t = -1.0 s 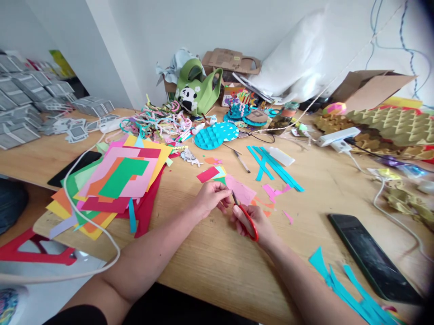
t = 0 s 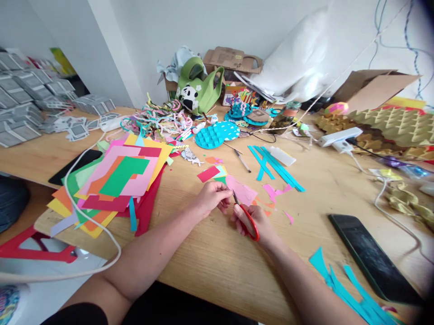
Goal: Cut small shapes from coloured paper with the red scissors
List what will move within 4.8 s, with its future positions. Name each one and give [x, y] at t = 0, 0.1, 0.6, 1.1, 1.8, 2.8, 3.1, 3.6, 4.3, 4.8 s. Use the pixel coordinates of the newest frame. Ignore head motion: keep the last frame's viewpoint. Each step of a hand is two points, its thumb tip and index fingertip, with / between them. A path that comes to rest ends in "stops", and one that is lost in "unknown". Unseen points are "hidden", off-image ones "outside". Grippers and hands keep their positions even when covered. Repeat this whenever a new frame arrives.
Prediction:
small pink paper piece: [241, 190] [241, 191] [242, 190] [242, 191] [243, 191] [234, 195] [230, 186] [229, 191] stops
left hand: [233, 192]/[230, 195] [233, 193]/[230, 195] [234, 192]/[230, 196] [233, 193]/[231, 196] [235, 193]/[231, 196] [233, 186]/[228, 182] [229, 183]/[223, 178] [236, 192]/[233, 190] [236, 190]/[234, 190] [237, 194]/[235, 193]
right hand: [230, 207]/[234, 223] [230, 207]/[234, 223] [230, 206]/[234, 223] [231, 205]/[233, 222] [232, 205]/[233, 222] [224, 215]/[233, 230] [230, 206]/[235, 224] [237, 202]/[233, 219] [242, 202]/[231, 222] [238, 202]/[231, 221]

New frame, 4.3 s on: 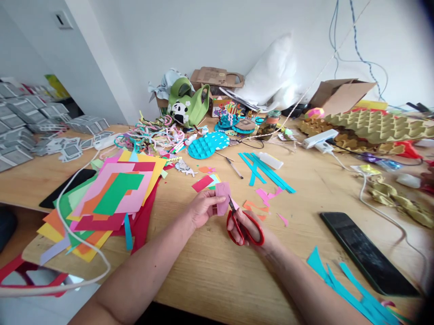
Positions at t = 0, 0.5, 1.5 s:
right hand: [235, 209]/[227, 230] [232, 210]/[228, 229] [228, 213]/[228, 230]

